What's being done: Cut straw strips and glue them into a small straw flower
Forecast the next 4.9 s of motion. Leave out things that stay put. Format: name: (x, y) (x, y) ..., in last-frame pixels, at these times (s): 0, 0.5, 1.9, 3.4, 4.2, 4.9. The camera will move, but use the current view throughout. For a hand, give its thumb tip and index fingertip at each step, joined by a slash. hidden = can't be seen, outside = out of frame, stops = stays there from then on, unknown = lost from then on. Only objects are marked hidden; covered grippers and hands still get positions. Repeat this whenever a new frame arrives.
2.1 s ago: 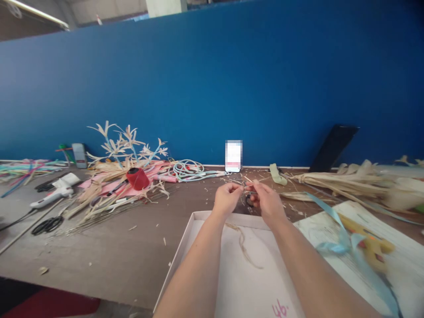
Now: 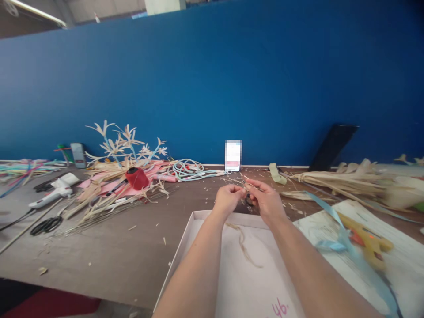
small straw strip bunch: (244, 188) (246, 188) (248, 193) (250, 191) (248, 196) (251, 197)
left hand: (246, 190)/(244, 193) (244, 190)/(244, 191) (252, 193)/(249, 197) (252, 198)/(249, 202) (220, 184)/(218, 186) (188, 201)/(184, 199)
right hand: (248, 185)/(247, 179) (255, 180)/(248, 184) (251, 182)/(247, 185) (253, 183)/(249, 186) (252, 183)/(254, 187) (252, 185)/(253, 188)

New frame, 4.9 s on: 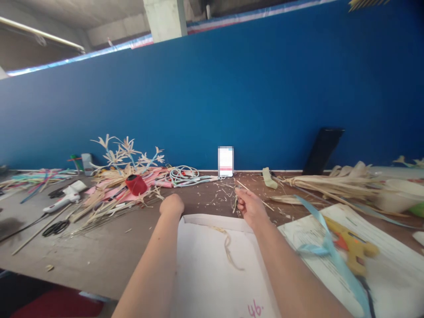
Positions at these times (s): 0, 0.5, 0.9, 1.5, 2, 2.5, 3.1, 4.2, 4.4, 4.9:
small straw strip bunch: (236, 201) (235, 201) (235, 201) (234, 202) (233, 202) (232, 203) (233, 199) (231, 195) stops
left hand: (180, 206)/(177, 204) (181, 206)/(180, 202) (191, 199)/(192, 197) (205, 183)/(205, 185) (185, 207)/(183, 205) (191, 203)/(191, 203) (228, 196)/(229, 193) (229, 197)/(230, 198) stops

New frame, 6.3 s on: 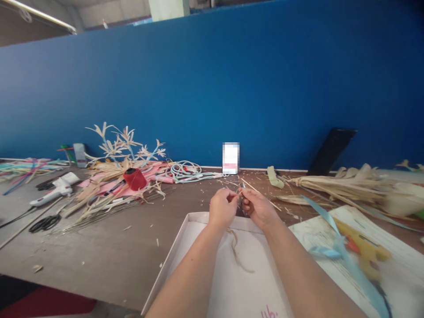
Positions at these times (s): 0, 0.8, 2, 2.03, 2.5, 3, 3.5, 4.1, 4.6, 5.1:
left hand: (237, 197)/(237, 199) (237, 197)/(238, 199) (228, 190)/(231, 188) (229, 190)/(232, 189) (243, 198)/(241, 198) (239, 196)/(240, 194) (239, 198)/(243, 202) (240, 202)/(242, 206) (244, 205)/(248, 204) (235, 198)/(237, 194)
right hand: (242, 190)/(241, 189) (242, 191)/(240, 190) (246, 187)/(246, 186) (246, 187)/(246, 186) (248, 187)/(247, 187) stops

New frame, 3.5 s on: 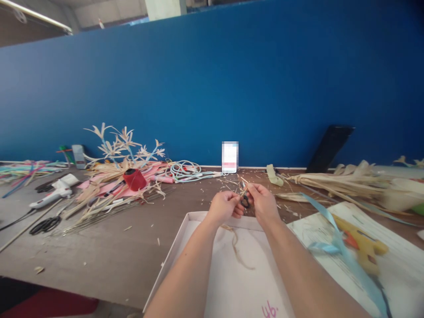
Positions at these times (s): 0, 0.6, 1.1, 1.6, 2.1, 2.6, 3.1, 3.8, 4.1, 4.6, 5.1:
left hand: (239, 197)/(242, 200) (239, 200)/(242, 204) (244, 203)/(248, 202) (234, 196)/(237, 192) (243, 203)/(240, 201) (244, 199)/(247, 201) (240, 197)/(242, 200) (242, 199)/(245, 203) (241, 201)/(245, 205) (241, 193)/(242, 198) (242, 198)/(244, 201)

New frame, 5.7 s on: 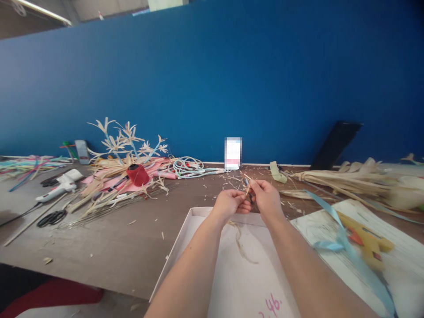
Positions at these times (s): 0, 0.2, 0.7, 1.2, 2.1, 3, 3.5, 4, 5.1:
right hand: (251, 179)/(249, 184) (250, 180)/(249, 184) (249, 180)/(247, 185) (250, 179)/(249, 183) (251, 179)/(249, 183) (252, 180)/(249, 184) (251, 179)/(249, 183) (255, 178)/(250, 179) (308, 183)/(308, 187)

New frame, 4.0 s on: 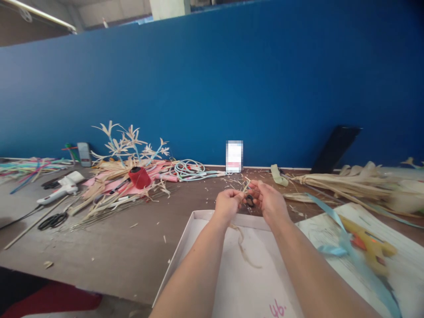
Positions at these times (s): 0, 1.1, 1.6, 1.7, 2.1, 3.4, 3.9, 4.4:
light blue ribbon: (346, 242) (346, 242) (346, 242) (346, 242) hidden (292, 185) (299, 189) (299, 189)
yellow hot glue gun: (372, 246) (372, 246) (372, 246) (372, 246) (372, 246) (372, 246) (372, 246) (378, 238)
right hand: (257, 181)/(252, 182) (311, 186)/(311, 190) unknown

